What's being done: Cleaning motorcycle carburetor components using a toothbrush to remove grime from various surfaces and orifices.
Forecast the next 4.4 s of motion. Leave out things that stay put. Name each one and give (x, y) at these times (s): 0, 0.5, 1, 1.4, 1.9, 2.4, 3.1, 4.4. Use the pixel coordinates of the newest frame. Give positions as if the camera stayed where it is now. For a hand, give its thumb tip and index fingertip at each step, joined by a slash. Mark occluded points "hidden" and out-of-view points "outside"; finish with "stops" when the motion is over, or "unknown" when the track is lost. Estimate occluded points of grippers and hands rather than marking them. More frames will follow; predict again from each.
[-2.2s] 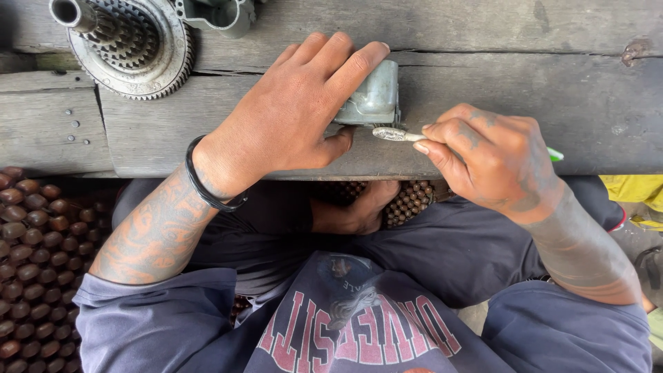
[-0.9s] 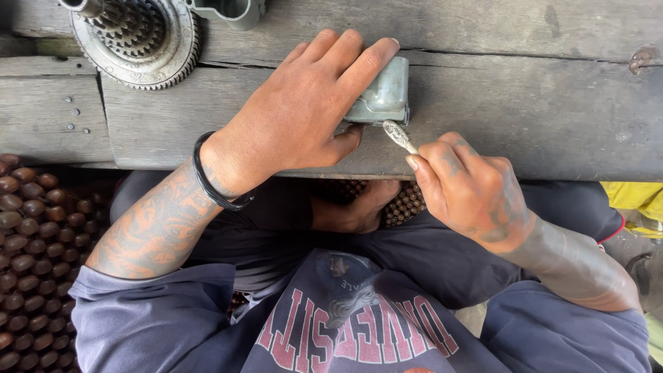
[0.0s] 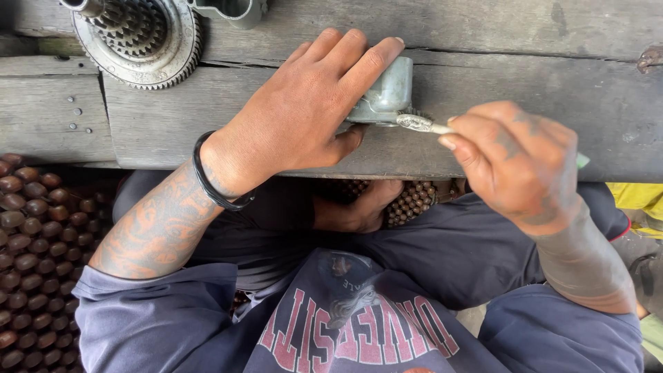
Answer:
grey metal carburetor body: (378, 93) (372, 93) (366, 92) (374, 100) (369, 98) (377, 101) (379, 112) (373, 113)
white and green toothbrush: (487, 140) (508, 124) (505, 120) (474, 129) (522, 96) (537, 83) (524, 96) (512, 105)
left hand: (350, 133)/(393, 38) (335, 130)/(393, 43) (332, 125)/(391, 35) (350, 133)/(389, 46) (326, 135)/(385, 56) (334, 137)/(381, 78) (342, 130)/(370, 110) (339, 123)/(376, 107)
right hand: (449, 129)/(456, 120) (461, 119)/(465, 111) (449, 118)/(449, 106) (423, 125)/(425, 119) (462, 111)/(467, 101) (487, 83)/(499, 74) (468, 101)/(475, 90) (464, 110)/(470, 101)

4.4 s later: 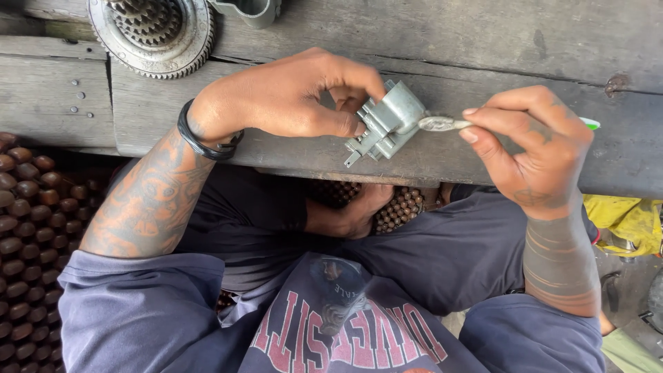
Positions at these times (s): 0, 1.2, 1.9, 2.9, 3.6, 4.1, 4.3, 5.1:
grey metal carburetor body: (383, 122) (365, 89) (390, 106) (396, 97) (386, 70) (388, 73) (387, 73) (379, 71)
white and green toothbrush: (506, 123) (522, 118) (509, 125) (486, 128) (451, 119) (442, 128) (433, 117) (424, 133)
left hand: (351, 129)/(386, 117) (333, 117)/(404, 16) (355, 144)/(401, 56) (382, 163)/(421, 40) (359, 94)/(405, 53) (369, 95)/(407, 56) (365, 98)/(407, 57) (355, 101)/(398, 51)
right hand: (462, 125)/(468, 118) (484, 116)/(495, 109) (462, 128)/(464, 118) (435, 114)/(440, 108) (425, 108)/(426, 103) (409, 111)/(411, 114) (428, 121)/(420, 104) (457, 157)/(435, 132)

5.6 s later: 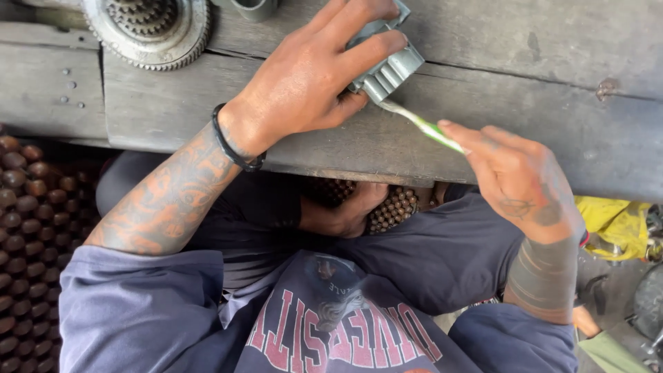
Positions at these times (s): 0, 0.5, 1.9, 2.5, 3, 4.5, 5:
grey metal carburetor body: (381, 58) (378, 53) (388, 69) (387, 79) (389, 81) (388, 71) (382, 72)
white and green toothbrush: (439, 135) (426, 109) (439, 117) (483, 142) (464, 145) (463, 123) (492, 94)
left hand: (360, 92)/(402, 36) (351, 72)/(390, 12) (361, 80)/(396, 27) (348, 87)/(400, 37) (354, 97)/(402, 48) (358, 80)/(401, 30) (359, 77)/(401, 28)
right hand: (472, 153)/(445, 125) (449, 129)/(433, 98) (458, 131)/(456, 119) (509, 157)/(506, 144) (497, 149)/(498, 142) (484, 130)/(483, 119) (512, 111)/(509, 106)

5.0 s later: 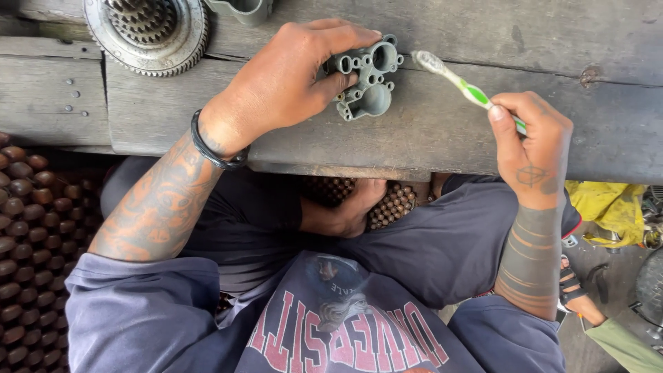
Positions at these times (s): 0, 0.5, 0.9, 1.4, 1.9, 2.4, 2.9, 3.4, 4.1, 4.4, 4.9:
grey metal carburetor body: (365, 77) (367, 79) (371, 81) (368, 83) (367, 85) (368, 86) (369, 88) (368, 90) (368, 84) (374, 74) (381, 102)
white and green toothbrush: (476, 95) (451, 106) (452, 101) (438, 100) (446, 93) (443, 89) (438, 90) (441, 88) (459, 92) (500, 110) (479, 134)
left hand: (343, 82)/(379, 35) (344, 80)/(382, 39) (342, 79)/(386, 42) (339, 80)/(386, 44) (339, 83)/(387, 48) (337, 81)/(389, 47) (341, 82)/(391, 49) (340, 85)/(390, 52) (341, 77)/(386, 45) (378, 107)/(384, 36) (355, 127)/(394, 82)
right hand: (495, 110)/(492, 106) (471, 112)/(469, 103) (474, 110)/(474, 98) (459, 106)/(457, 97) (465, 94)/(462, 85) (459, 91)/(457, 85) (456, 87)/(452, 81) (459, 84)/(455, 76) (475, 94)/(475, 89) (522, 114)/(522, 105) (496, 134)/(498, 123)

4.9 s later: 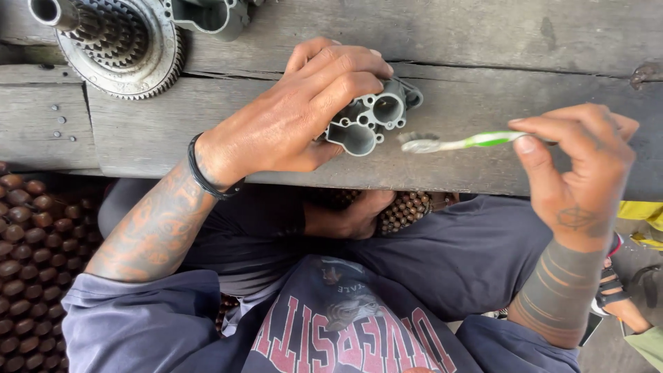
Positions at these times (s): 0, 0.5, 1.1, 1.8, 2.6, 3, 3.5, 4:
grey metal carburetor body: (369, 116) (369, 117) (377, 117) (362, 100) (367, 109) (357, 108) stops
white and green toothbrush: (489, 139) (485, 125) (487, 108) (450, 127) (492, 78) (464, 103) (454, 115) (464, 117)
left hand: (344, 142)/(379, 95) (345, 142)/(369, 104) (338, 140)/(390, 93) (330, 91)/(374, 80) (341, 141)/(377, 76) (315, 125)/(363, 96) (303, 119)/(373, 99) (334, 150)/(370, 54)
right hand: (508, 138)/(512, 126) (505, 124)/(511, 114) (508, 113)/(505, 107) (464, 122)/(462, 118) (510, 79)/(515, 70) (479, 98)/(483, 95) (471, 111)/(471, 107) (479, 112)/(481, 109)

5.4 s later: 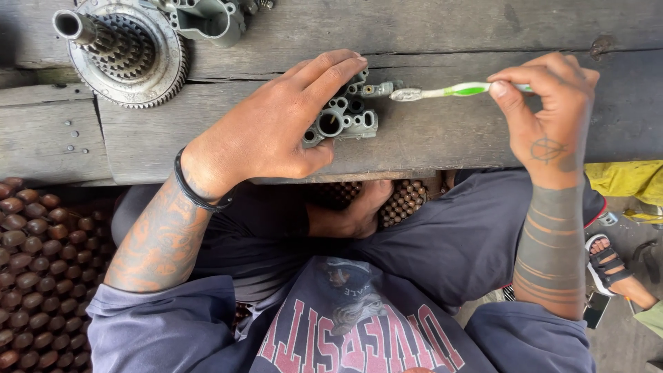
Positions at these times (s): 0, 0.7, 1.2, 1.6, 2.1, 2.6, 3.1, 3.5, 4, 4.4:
white and green toothbrush: (468, 90) (478, 68) (452, 70) (438, 42) (435, 63) (450, 51) (480, 23) (462, 46) (453, 46) (463, 38)
left hand: (321, 147)/(360, 58) (328, 146)/(362, 58) (327, 147)/(362, 55) (336, 157)/(356, 46) (330, 154)/(358, 43) (330, 150)/(361, 46) (332, 148)/(357, 42) (335, 149)/(360, 45) stops
right hand: (483, 86)/(490, 82) (497, 71)/(501, 70) (473, 47)/(480, 44) (451, 5)/(459, 13) (449, 29)/(459, 36) (446, 46)/(490, 23) (476, 15)/(502, 18) (465, 43)/(492, 27) (448, 41)/(485, 27) (456, 34)/(502, 20)

